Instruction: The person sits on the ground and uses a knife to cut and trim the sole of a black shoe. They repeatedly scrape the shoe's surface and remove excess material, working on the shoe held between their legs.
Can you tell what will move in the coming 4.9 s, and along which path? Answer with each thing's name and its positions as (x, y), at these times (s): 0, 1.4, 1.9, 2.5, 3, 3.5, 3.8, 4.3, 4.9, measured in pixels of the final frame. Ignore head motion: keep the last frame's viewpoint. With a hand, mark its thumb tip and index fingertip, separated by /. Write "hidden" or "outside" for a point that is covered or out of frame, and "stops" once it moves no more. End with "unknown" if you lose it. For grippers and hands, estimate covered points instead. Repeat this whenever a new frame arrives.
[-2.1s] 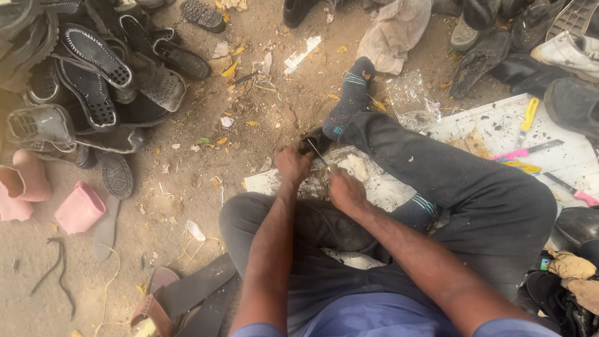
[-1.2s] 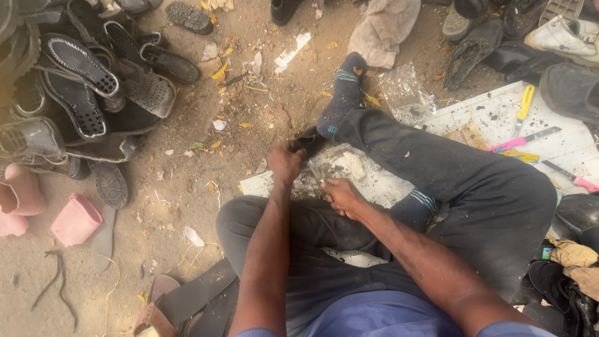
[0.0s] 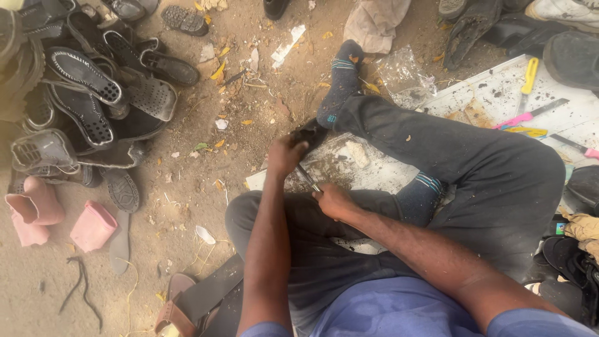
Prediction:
yellow-handled knife: (310, 181) (344, 178) (338, 171) (336, 171) (346, 158) (348, 162) (345, 161) (345, 175) (344, 171)
black shoe with white-stitched sole: (307, 139) (328, 146) (331, 139) (332, 142) (326, 139) (325, 147) (324, 154) (319, 150) (320, 151)
left hand: (301, 146)/(299, 145) (331, 136)/(331, 136) (329, 133)/(329, 133) (322, 150)/(330, 138) (331, 146)/(329, 146) (327, 146)/(326, 145) (325, 144)/(323, 142) stops
right hand: (313, 192)/(316, 196) (344, 184)/(344, 180) (340, 181)/(341, 175) (335, 179)/(336, 176) (348, 167)/(353, 170) (352, 170)/(353, 162) (346, 169)/(348, 165) (349, 185)/(351, 178) (346, 181)/(349, 178)

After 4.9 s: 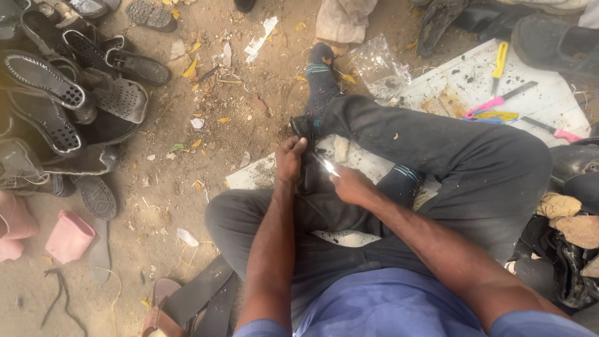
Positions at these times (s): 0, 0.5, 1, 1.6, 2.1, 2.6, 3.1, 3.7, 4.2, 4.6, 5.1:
yellow-handled knife: (328, 167) (340, 186) (340, 171) (322, 159) (325, 162) (337, 185) (339, 193) (333, 170) (329, 194) (336, 184) (321, 150)
black shoe with white-stitched sole: (304, 148) (311, 155) (307, 142) (304, 144) (303, 141) (306, 147) (308, 144) (315, 152) (303, 151) (295, 147) (296, 147)
left hand: (304, 140)/(307, 142) (304, 141)/(299, 135) (317, 158)/(316, 158) (313, 158)/(314, 160) (316, 155)/(315, 155) (321, 154)/(323, 155) (312, 146)/(317, 147) (304, 148)/(309, 150) (300, 159)/(293, 159) (296, 150)/(290, 149) (294, 149)/(287, 151)
right hand: (331, 176)/(334, 174) (343, 195)/(346, 192) (347, 182)/(349, 177) (324, 164)/(323, 165) (331, 172)/(332, 173) (336, 188)/(340, 192) (338, 202)/(341, 197) (327, 189)/(328, 192) (330, 204)/(331, 205) (340, 200)/(339, 197) (324, 157)/(323, 144)

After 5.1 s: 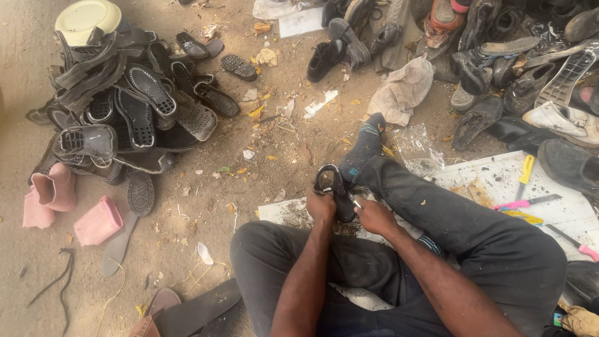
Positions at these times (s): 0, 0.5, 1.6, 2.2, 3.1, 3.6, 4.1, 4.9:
yellow-handled knife: (355, 201) (346, 195) (336, 194) (338, 195) (363, 217) (363, 215) (358, 197) (356, 209)
black shoe with white-stitched sole: (334, 192) (332, 189) (330, 184) (322, 178) (355, 187) stops
black shoe upper piece: hidden hidden hidden hidden (294, 191) (330, 171) (330, 177) (574, 228)
left hand: (329, 194)/(322, 195) (328, 196)/(317, 193) (335, 195)/(328, 201) (329, 190)/(325, 198) (309, 191)/(304, 191) (347, 190)/(335, 181) (352, 200)/(340, 179) (492, 282)/(510, 268)
right hand: (356, 209)/(357, 197) (347, 201)/(349, 190) (342, 199)/(342, 191) (345, 203)/(345, 200) (374, 235)/(373, 227) (369, 224)/(367, 215) (366, 208)/(364, 198) (362, 220)/(363, 215)

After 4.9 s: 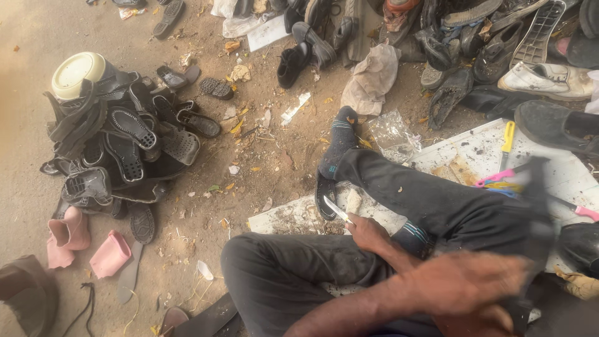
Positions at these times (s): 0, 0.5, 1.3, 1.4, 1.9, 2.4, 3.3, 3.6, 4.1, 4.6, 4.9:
yellow-handled knife: (341, 213) (345, 211) (344, 209) (341, 208) (335, 204) (336, 204) (351, 223) (346, 221) (341, 201) (321, 193) (321, 193)
black shoe with white-stitched sole: (326, 197) (329, 196) (118, 278) stops
black lace-up shoe: (293, 66) (293, 66) (293, 66) (293, 66) (293, 66) (292, 55) (306, 195) (302, 198) (310, 196) (310, 192) (309, 190)
left hand: (464, 274)/(478, 257) (324, 203)/(324, 206) (259, 159)/(264, 158) (290, 172)/(291, 172) (309, 87)/(302, 80) (295, 75)/(292, 73) (306, 202)/(304, 199) (306, 201)/(305, 202) (311, 203)/(311, 198) (311, 197)/(312, 195) (313, 195)/(311, 193)
right hand: (347, 225)/(349, 219) (350, 222)/(352, 218) (347, 220)/(350, 209) (345, 220)/(348, 209) (340, 216)/(343, 202) (342, 217)/(344, 204) (354, 239)/(356, 224) (349, 238)/(352, 228) (346, 218)/(349, 212) (326, 204)/(329, 197) (327, 212)/(331, 204)

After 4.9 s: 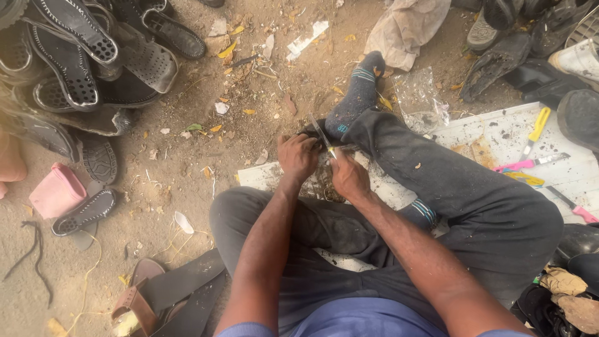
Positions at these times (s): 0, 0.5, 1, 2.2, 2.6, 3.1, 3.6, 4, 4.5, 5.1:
yellow-handled knife: (327, 142) (324, 151) (332, 174) (325, 155) (328, 159) (321, 165) (317, 173) (312, 181) (326, 184) (328, 205)
black lace-up shoe: (312, 137) (311, 141) (311, 145) (308, 133) (306, 136) (310, 136) (311, 136) (311, 142) (321, 147) (323, 152)
left hand: (318, 144)/(316, 142) (318, 146)/(316, 141) (316, 148)/(315, 142) (315, 144)/(313, 140) (313, 144)/(310, 141) (312, 141)/(310, 137) (313, 143)/(311, 137) (311, 143)/(310, 139) (328, 147)/(331, 143) (324, 144)/(329, 142)
right hand: (332, 163)/(336, 154) (331, 162)/(334, 149) (331, 182)/(338, 166) (331, 170)/(334, 157) (333, 173)/(333, 163) (323, 173)/(319, 176) (316, 183)/(315, 185) (310, 190)/(312, 187) (332, 189)/(334, 189) (325, 212)/(321, 211)

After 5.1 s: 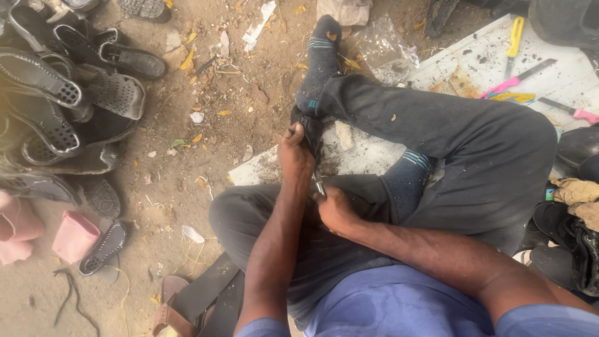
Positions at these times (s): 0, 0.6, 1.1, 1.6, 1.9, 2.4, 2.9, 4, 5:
yellow-handled knife: (318, 184) (317, 174) (341, 160) (328, 171) (325, 182) (348, 160) (327, 138) (314, 137) (316, 174)
black lace-up shoe: (307, 134) (313, 132) (320, 128) (323, 130) (322, 132) (302, 143) (295, 134) (287, 134) (288, 133)
left hand: (297, 126)/(302, 123) (308, 147)/(306, 127) (339, 149)/(336, 146) (338, 143)/(333, 137) (337, 146)/(334, 138) (326, 146)/(325, 143) (306, 122)/(307, 122) (295, 118)/(297, 117) (280, 122)/(282, 118)
right hand: (316, 192)/(313, 192) (322, 187)/(320, 191) (339, 164)/(343, 174) (324, 179)/(323, 179) (322, 191)/(321, 187) (348, 166)/(351, 165) (333, 149)/(335, 147) (315, 144)/(317, 140) (323, 182)/(324, 170)

